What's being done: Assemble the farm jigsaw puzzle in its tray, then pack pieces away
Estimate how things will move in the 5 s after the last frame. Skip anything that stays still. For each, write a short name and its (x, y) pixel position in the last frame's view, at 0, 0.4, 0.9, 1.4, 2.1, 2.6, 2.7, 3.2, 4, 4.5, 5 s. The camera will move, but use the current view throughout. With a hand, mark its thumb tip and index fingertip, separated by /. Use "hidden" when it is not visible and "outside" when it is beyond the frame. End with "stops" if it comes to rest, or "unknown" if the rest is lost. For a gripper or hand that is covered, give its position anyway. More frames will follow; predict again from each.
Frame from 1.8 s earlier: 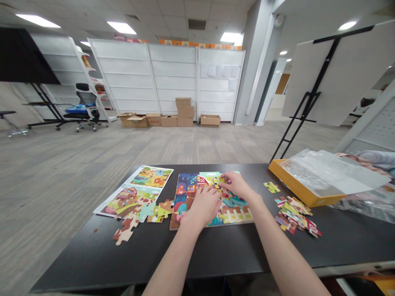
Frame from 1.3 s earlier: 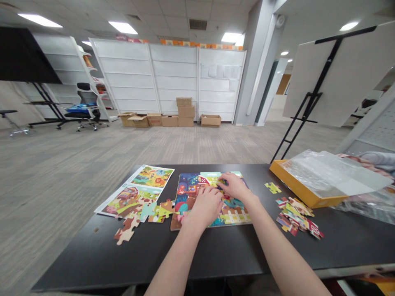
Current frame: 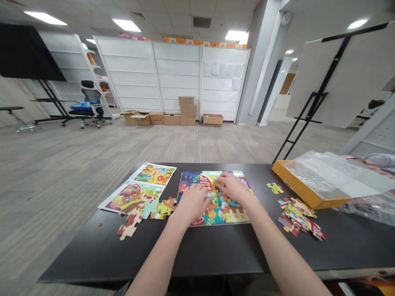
pink and green puzzle piece: hidden hidden hidden hidden (227, 196) (222, 191) (221, 191) (221, 190) stops
left hand: (209, 197)/(210, 190) (209, 198)/(209, 190) (210, 198)/(209, 189) (210, 198)/(209, 190) (210, 198)/(209, 190) (210, 198)/(210, 190) (210, 198)/(210, 190) (213, 200)/(218, 193) (213, 200)/(217, 195) (212, 199)/(218, 194) (163, 212)/(166, 198)
right hand: (217, 185)/(215, 183) (218, 185)/(214, 181) (217, 184)/(214, 181) (218, 184)/(215, 182) (232, 201)/(230, 194) (224, 194)/(223, 189) (224, 194)/(222, 186) (221, 195)/(219, 188) (221, 192)/(218, 189) (220, 192)/(220, 190) (219, 187)/(218, 184)

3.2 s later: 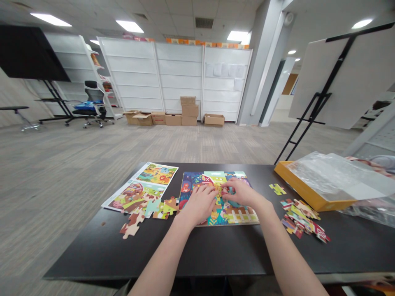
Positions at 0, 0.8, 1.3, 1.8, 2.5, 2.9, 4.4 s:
brown and green puzzle piece: (172, 202) (172, 202) (172, 202) (169, 204) (191, 200) (199, 201) (205, 204)
left hand: (215, 200)/(220, 194) (215, 200)/(220, 195) (215, 199)/(220, 195) (166, 211)/(169, 197) (186, 205)/(189, 195) (193, 208)/(196, 200) (199, 207)/(202, 204)
right hand: (224, 196)/(221, 189) (223, 193)/(220, 190) (222, 193)/(222, 190) (221, 187)/(221, 185) (222, 187)/(221, 186) (218, 191)/(219, 190) (214, 197)/(212, 195)

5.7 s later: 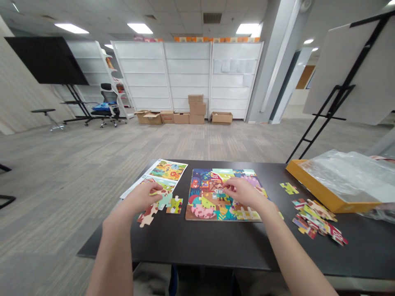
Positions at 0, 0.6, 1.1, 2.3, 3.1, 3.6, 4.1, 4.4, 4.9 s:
lime green puzzle piece: (175, 206) (176, 204) (196, 190) (250, 177) (249, 170) (251, 172) (254, 179) stops
left hand: (162, 194)/(164, 191) (173, 210)/(179, 193) (193, 189)/(191, 188) (214, 197)/(217, 195) stops
right hand: (224, 189)/(223, 191) (223, 188)/(221, 189) (221, 187)/(219, 189) (253, 175)/(251, 174) (253, 168)/(254, 167) (257, 169)/(257, 168) (255, 178)/(255, 176) (257, 175)/(256, 173) (252, 184)/(250, 180)

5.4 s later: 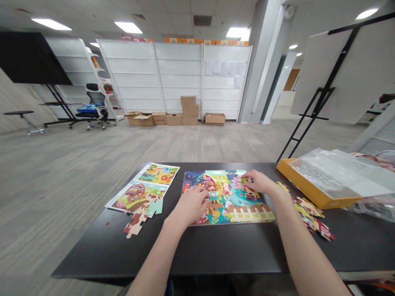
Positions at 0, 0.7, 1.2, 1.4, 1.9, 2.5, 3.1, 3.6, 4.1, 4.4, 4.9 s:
pale mint puzzle piece: (155, 207) (155, 205) (200, 198) (209, 193) (216, 190) (213, 193) (233, 168) (231, 171) stops
left hand: (207, 200)/(209, 200) (156, 212)/(161, 198) (202, 203)/(208, 183) (212, 200)/(215, 183) (208, 189)/(213, 184) (207, 192)/(212, 188) (206, 198)/(207, 200) stops
right hand: (245, 183)/(241, 180) (243, 174)/(241, 175) (214, 184)/(213, 188) (212, 198)/(214, 199) (218, 184)/(216, 184) (215, 191)/(215, 189) (236, 166)/(235, 165) (234, 170)/(232, 169) (233, 170)/(231, 170) (232, 177)/(230, 172) (232, 176)/(230, 171)

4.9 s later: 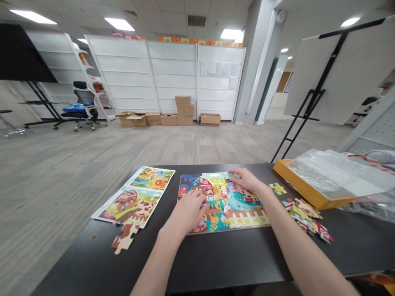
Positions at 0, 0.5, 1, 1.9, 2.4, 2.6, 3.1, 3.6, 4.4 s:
left hand: (206, 205)/(205, 206) (206, 205)/(205, 206) (206, 205)/(205, 206) (206, 205)/(205, 205) (210, 206)/(207, 197) (213, 210)/(209, 193) stops

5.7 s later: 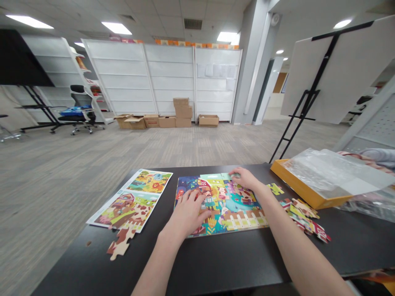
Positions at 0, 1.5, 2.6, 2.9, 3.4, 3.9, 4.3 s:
left hand: (211, 211)/(207, 198) (227, 180)/(229, 179) (218, 176)/(217, 173) (206, 181)/(203, 177) (198, 209)/(196, 203) (193, 209)/(193, 203) (194, 210)/(194, 204)
right hand: (234, 177)/(229, 176) (238, 181)/(232, 175) (232, 177)/(227, 176) (244, 169)/(239, 169) (250, 174)/(249, 174) (251, 201)/(249, 196) (251, 199)/(247, 193)

